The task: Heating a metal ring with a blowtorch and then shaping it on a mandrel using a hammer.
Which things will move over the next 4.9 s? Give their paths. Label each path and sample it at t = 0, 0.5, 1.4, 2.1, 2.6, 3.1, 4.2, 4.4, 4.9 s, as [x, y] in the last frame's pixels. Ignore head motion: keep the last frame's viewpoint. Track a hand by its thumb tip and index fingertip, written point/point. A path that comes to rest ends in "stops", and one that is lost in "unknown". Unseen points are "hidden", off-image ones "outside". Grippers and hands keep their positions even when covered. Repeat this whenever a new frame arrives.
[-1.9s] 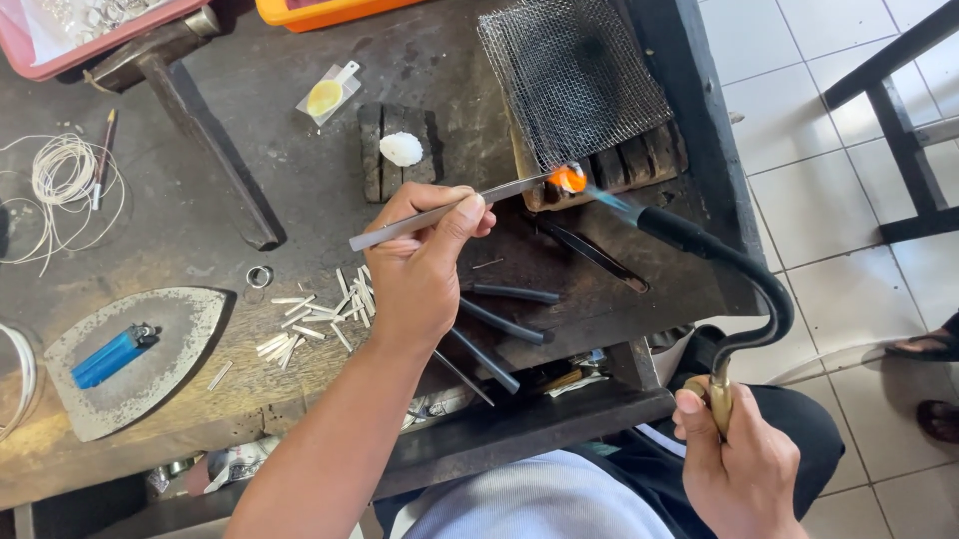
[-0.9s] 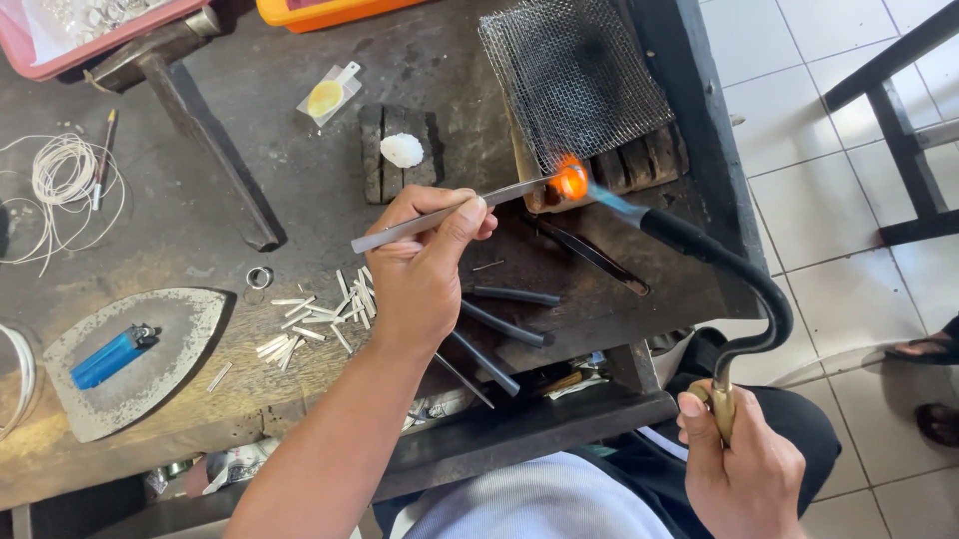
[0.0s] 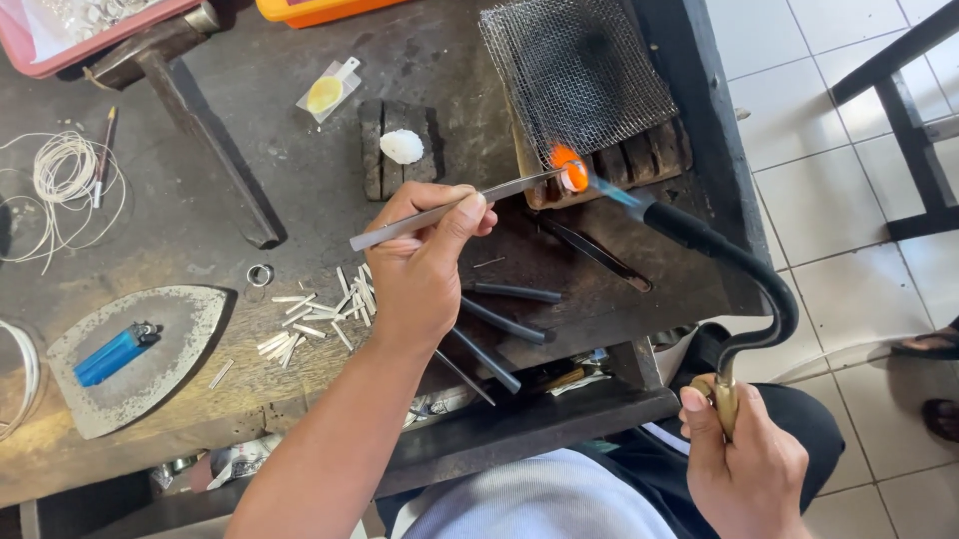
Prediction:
silver ring: [574, 177] [574, 175] [573, 173] [573, 175] [574, 177] [578, 178] [346, 136] [352, 138] [357, 138]
long steel tweezers: [454, 210] [455, 207] [456, 206] [457, 205] [458, 201] [457, 201] [324, 202] [329, 201] [346, 203]
blowtorch with curved black neck and brass handle: [778, 290] [781, 294] [781, 293] [771, 293] [817, 306] [781, 302] hidden hidden hidden
left hand: [476, 205]/[476, 205] [477, 202]/[476, 207] [476, 201]/[476, 201] [477, 199]/[475, 202] [474, 197]/[471, 201] [473, 198]/[469, 198] [323, 185]/[330, 192] [336, 188]/[337, 190] [328, 188]/[342, 208]
right hand: [695, 394]/[706, 393] [699, 398]/[707, 396] [700, 395]/[709, 390] [695, 396]/[708, 388] [713, 397]/[727, 389] [699, 400]/[712, 389] [789, 349]/[752, 391] [783, 348]/[753, 391] [789, 358]/[758, 390]

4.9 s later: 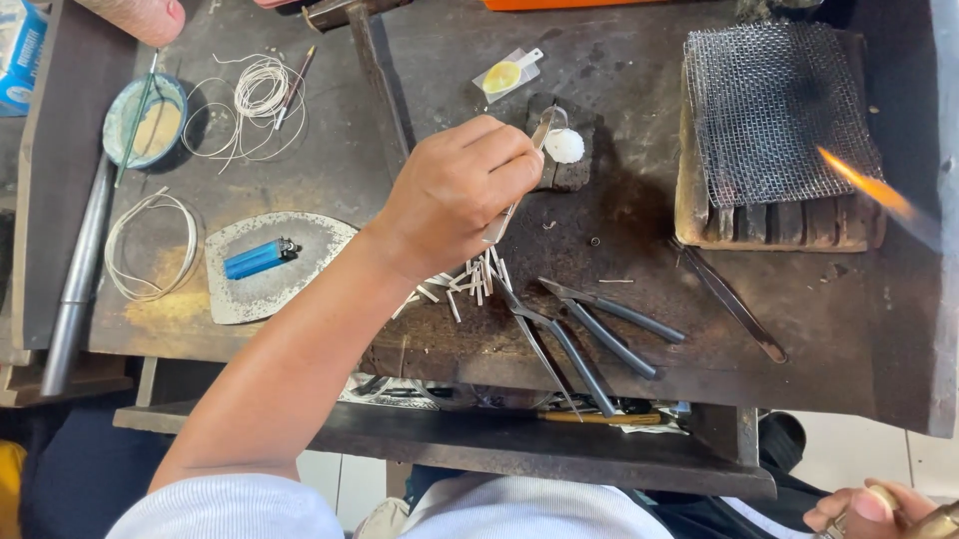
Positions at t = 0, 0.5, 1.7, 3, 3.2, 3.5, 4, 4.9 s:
silver ring: [554, 118] [555, 120] [757, 235] [747, 232] stops
long steel tweezers: [520, 177] [519, 175] [614, 225] [612, 220] stops
blowtorch with curved black neck and brass handle: hidden hidden [924, 419] [939, 435] [919, 427] [909, 430] [927, 441] [900, 426]
left hand: [508, 158]/[516, 180] [531, 152]/[519, 176] [640, 228]/[635, 227] [628, 223]/[622, 220] stops
right hand: [891, 476]/[840, 497] [896, 490]/[835, 492] [793, 496]/[806, 489] [799, 497]/[816, 491] [788, 494]/[808, 488] [784, 495]/[804, 486] [790, 501]/[811, 494] [781, 493]/[799, 481]

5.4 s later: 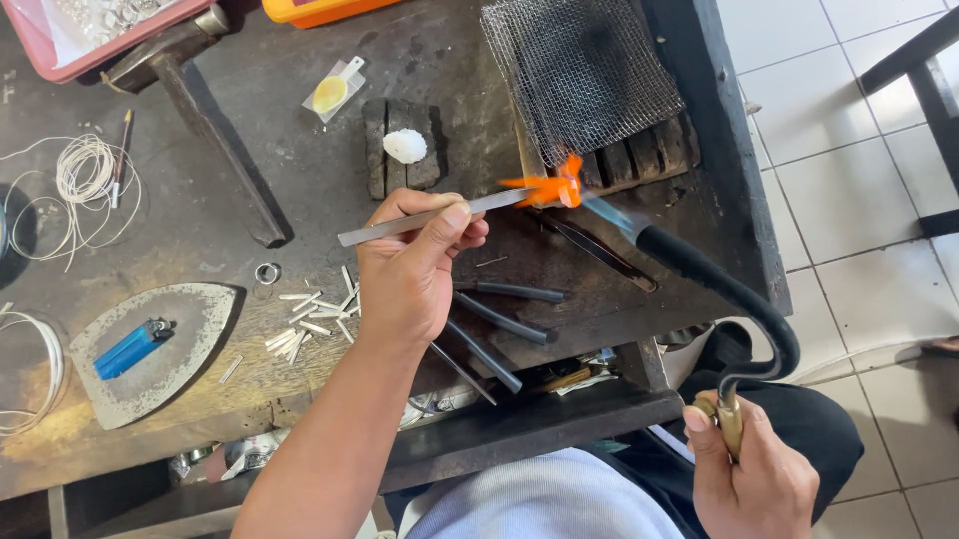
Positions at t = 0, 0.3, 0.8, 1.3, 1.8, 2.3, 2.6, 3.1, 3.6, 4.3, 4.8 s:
silver ring: [569, 192] [569, 192] [572, 191] [555, 183] [560, 183] [553, 181] [560, 186] [560, 191] [532, 186] [330, 250] [334, 254]
long steel tweezers: [447, 213] [448, 213] [449, 212] [473, 275] [507, 283] [444, 230] [441, 225] [442, 222] [415, 217] [228, 308] [235, 308]
blowtorch with curved black neck and brass handle: [776, 325] [777, 324] [782, 324] [913, 393] [921, 306] [819, 311] [750, 312] [910, 355] [912, 293] [714, 348] [728, 330]
left hand: [462, 215]/[454, 209] [463, 215]/[456, 209] [462, 212]/[458, 205] [488, 268]/[486, 265] [518, 285]/[508, 299] [462, 228]/[462, 227] [458, 220]/[455, 221] [455, 221]/[452, 221] [422, 215]/[422, 219] [253, 293]/[253, 294] [258, 295]/[260, 296]
right hand: [699, 413]/[712, 395] [699, 414]/[713, 398] [699, 414]/[715, 394] [760, 396]/[762, 402] [734, 389]/[747, 390] [712, 395]/[718, 390] [694, 402]/[716, 380] [769, 381]/[766, 374] [800, 327]/[793, 332] [731, 330]/[712, 356] [717, 332]/[721, 367]

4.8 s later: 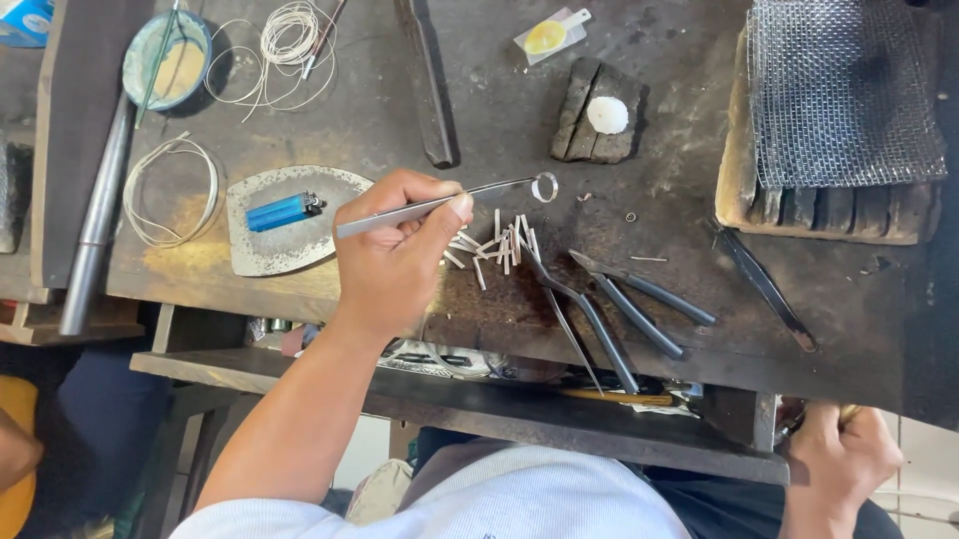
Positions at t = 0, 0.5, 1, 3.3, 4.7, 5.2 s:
silver ring: [544, 187] [546, 191] [541, 195] [365, 268] hidden hidden
long steel tweezers: [435, 204] [446, 215] [443, 225] [216, 335] hidden hidden
blowtorch with curved black neck and brass handle: [847, 413] [769, 404] hidden hidden hidden hidden
left hand: [460, 199]/[458, 202] [465, 212]/[459, 208] [464, 223]/[449, 218] [231, 329]/[224, 333] unknown
right hand: [830, 410]/[824, 446] [739, 401]/[758, 430] [764, 434]/[788, 415] [678, 495]/[721, 479] unknown

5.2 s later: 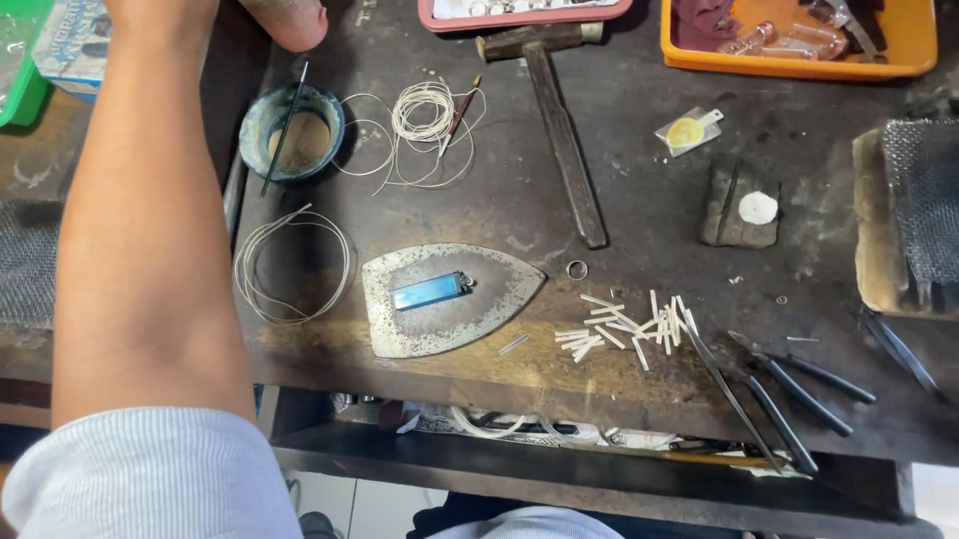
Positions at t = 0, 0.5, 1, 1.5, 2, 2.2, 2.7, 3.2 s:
long steel tweezers: hidden hidden [707, 484] [737, 455] [682, 233] [679, 228] [862, 297] [859, 227]

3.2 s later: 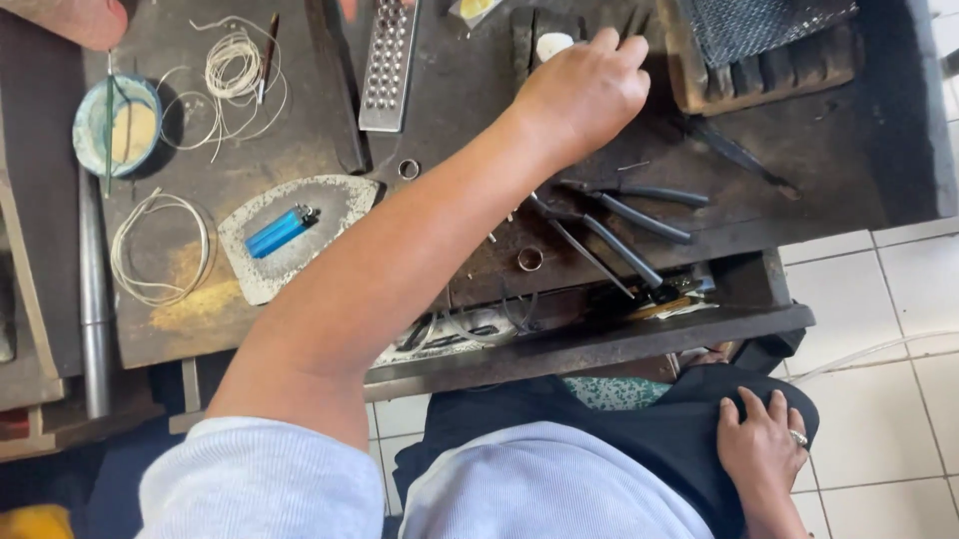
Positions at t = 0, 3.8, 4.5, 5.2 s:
silver ring: [529, 259] hidden [628, 383] [586, 402]
long steel tweezers: [632, 33] [578, 118] stops
tapered steel ring mandrel: [93, 287] [83, 333] [535, 432] [557, 420]
left hand: [597, 83]/[609, 100] [59, 464]/[48, 457] outside outside
right hand: [729, 397]/[743, 386] [923, 416]/[929, 410] [639, 405]/[621, 367] [591, 424]/[585, 362]

